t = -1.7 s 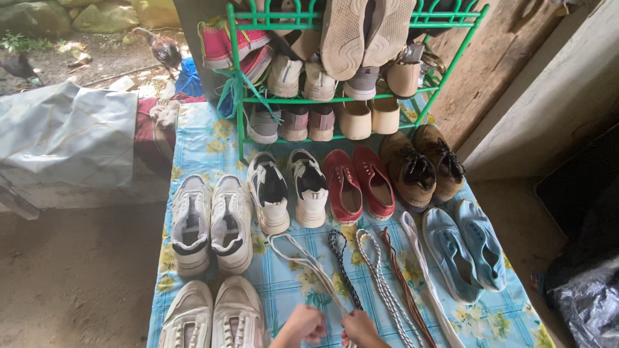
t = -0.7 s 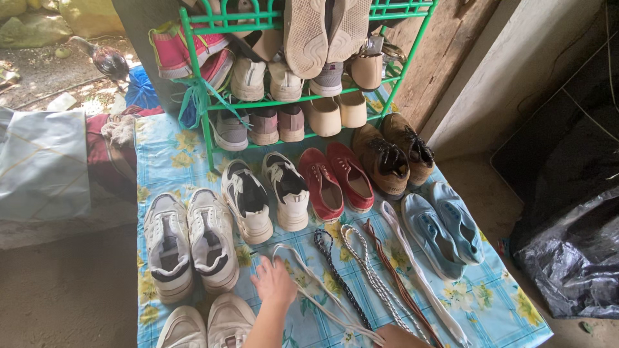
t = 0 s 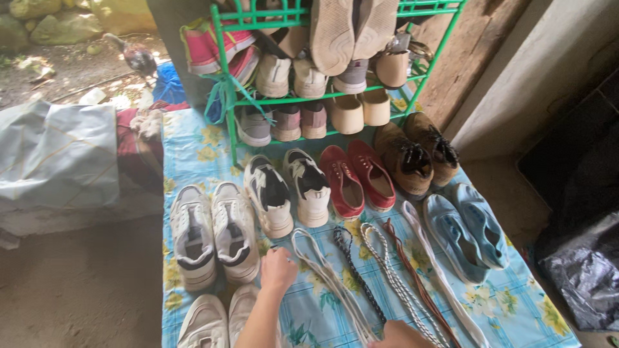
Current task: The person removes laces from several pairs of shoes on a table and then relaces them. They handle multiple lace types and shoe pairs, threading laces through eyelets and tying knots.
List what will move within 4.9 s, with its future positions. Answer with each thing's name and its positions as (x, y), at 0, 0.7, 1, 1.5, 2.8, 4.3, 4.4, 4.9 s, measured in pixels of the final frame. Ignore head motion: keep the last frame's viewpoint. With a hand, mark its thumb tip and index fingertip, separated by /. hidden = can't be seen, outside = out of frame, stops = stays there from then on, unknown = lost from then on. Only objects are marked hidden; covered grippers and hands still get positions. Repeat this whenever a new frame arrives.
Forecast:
white and pink sneaker: (245, 311) (245, 311) (245, 311) (250, 325) (258, 336) (270, 335) (272, 334) (289, 327)
white shoelace: (328, 276) (309, 299) stops
left hand: (289, 263)/(288, 255) (249, 278)/(250, 274) (234, 283)/(236, 277) (241, 298)/(242, 285) (247, 309)/(241, 287) (259, 315)/(246, 280) (263, 312)/(250, 277) (288, 319)/(276, 277)
right hand: (373, 345)/(391, 341) (295, 327)/(298, 307) (276, 341)/(281, 296) (272, 335)/(279, 294) outside/(280, 310) (298, 346)/(294, 312) (301, 343)/(294, 312) (318, 327)/(310, 305)

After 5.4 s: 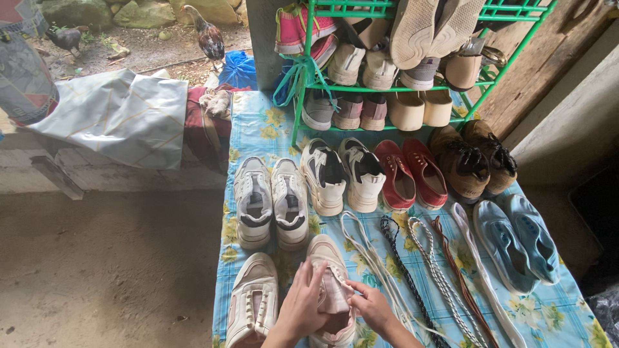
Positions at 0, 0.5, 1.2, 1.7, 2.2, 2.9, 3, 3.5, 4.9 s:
white shoelace: (379, 269) (379, 269) (379, 269) (379, 269) (379, 269) (377, 276) (374, 272) (355, 256) (329, 264)
left hand: (322, 312)/(322, 262) (326, 285)/(324, 277) (323, 304)/(324, 280) (322, 301)/(324, 273) (318, 302)/(321, 280) (317, 303)/(320, 281) (317, 308)/(321, 276) (363, 294)/(354, 266) (319, 260)/(318, 263)
right hand: (352, 300)/(344, 283) (347, 298)/(342, 285) (344, 301)/(339, 283) (343, 306)/(340, 284) (386, 292)/(392, 286) (385, 280)/(389, 280) (376, 272)/(380, 269) (366, 246)/(368, 237) (332, 266)/(327, 264)

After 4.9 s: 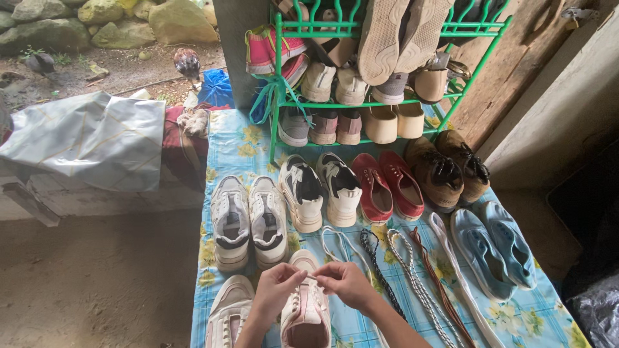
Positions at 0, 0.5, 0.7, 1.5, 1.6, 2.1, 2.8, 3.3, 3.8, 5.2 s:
white and pink sneaker: (306, 304) (306, 304) (306, 304) (316, 302) (315, 302) (321, 302) (320, 304) stops
white shoelace: (313, 277) (329, 281) (340, 293) (345, 313) (344, 313) (368, 281) (367, 282) (367, 281) (365, 280) (331, 294)
left hand: (304, 273)/(303, 277) (297, 272)/(297, 274) (295, 279)/(285, 273) (307, 304)/(292, 283) (308, 304)/(292, 283) (315, 306)/(298, 283) (316, 294)/(322, 290) (309, 295)/(314, 288) (316, 297)/(313, 290) (295, 286)/(291, 277)
right hand: (317, 279)/(312, 277) (330, 285)/(327, 283) (333, 288)/(333, 291) (331, 302)/(334, 306) (331, 301)/(335, 305) (333, 297)/(337, 301) (326, 299)/(330, 301) (326, 298)/(330, 301) (328, 296)/(330, 299) (316, 273)/(313, 271)

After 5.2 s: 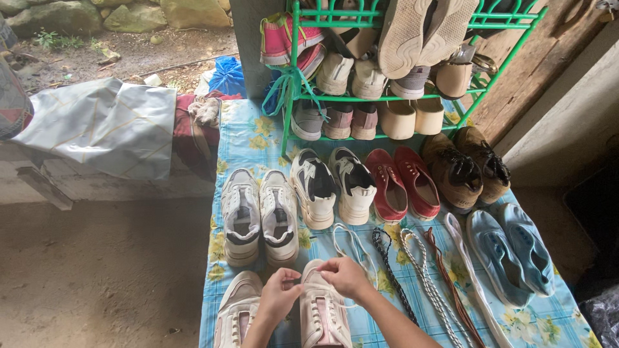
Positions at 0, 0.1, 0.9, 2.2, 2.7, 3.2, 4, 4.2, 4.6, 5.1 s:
white shoelace: (339, 300) (339, 301) (314, 288) (317, 300) (315, 302) (312, 299) (317, 290) stops
left hand: (301, 287)/(297, 277) (304, 294)/(300, 280) (310, 300)/(306, 285) (313, 307)/(302, 302) (314, 306)/(305, 300) (310, 303)/(304, 300) (299, 296)/(298, 293) (296, 289)/(300, 291) (290, 281)/(291, 284) (310, 308)/(299, 311)
right hand: (323, 274)/(320, 272) (322, 279)/(321, 277) (317, 289)/(315, 291) (317, 300)/(316, 298) (318, 301)/(316, 298) (315, 300)/(317, 298) (334, 296)/(339, 270) (339, 298)/(342, 275) (334, 305)/(338, 294) (318, 324)/(336, 319)

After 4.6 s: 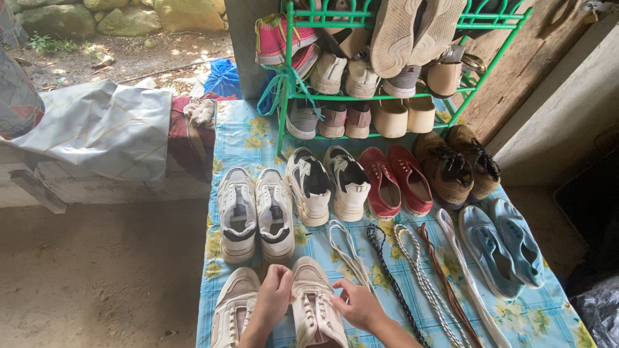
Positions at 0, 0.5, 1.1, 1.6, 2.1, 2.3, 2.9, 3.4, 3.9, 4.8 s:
white and pink sneaker: (315, 305) (315, 305) (315, 303) (318, 297) (320, 294) stops
white shoelace: (309, 286) (313, 287) (330, 300) (318, 280) (318, 277) (316, 280) (320, 280) (314, 277) (312, 271) (317, 270)
left hand: (288, 275)/(289, 278) (308, 302)/(297, 305) (297, 291)/(294, 300) (298, 285)/(294, 294) (299, 287)/(297, 293) (299, 284)/(295, 294) (301, 285)/(294, 295) (303, 288)/(299, 295) (304, 287)/(299, 295) (303, 301)/(298, 309)
right hand: (331, 298)/(335, 288) (316, 317)/(333, 311) (327, 339)/(344, 320) (341, 314)/(348, 306) (339, 312)/(350, 307) (332, 316)/(347, 313) (335, 295)/(341, 295) (319, 274)/(321, 269) (314, 261)/(317, 252) (318, 253)/(329, 249)

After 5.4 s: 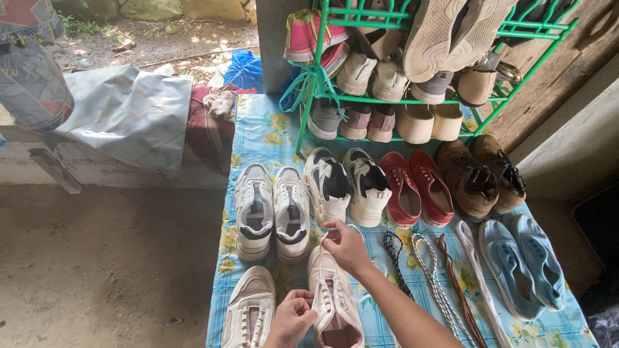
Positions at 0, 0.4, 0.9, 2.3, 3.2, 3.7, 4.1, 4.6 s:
white shoelace: (321, 263) (319, 255) (324, 273) (324, 277) (329, 291) (335, 298) (332, 296) (327, 289)
left hand: (312, 313)/(305, 320) (309, 317)/(302, 322) (315, 337)/(303, 334) (307, 342)/(295, 340) (305, 324)/(295, 326) (310, 322)/(298, 320) (327, 300)/(307, 305) (313, 292)/(302, 295)
right hand: (322, 237)/(327, 229) (323, 240)/(331, 214) (332, 265)/(348, 269) (333, 268)/(343, 255) (354, 316)/(354, 313) (363, 315)/(366, 317) (342, 301)/(351, 295) (337, 296)/(343, 294)

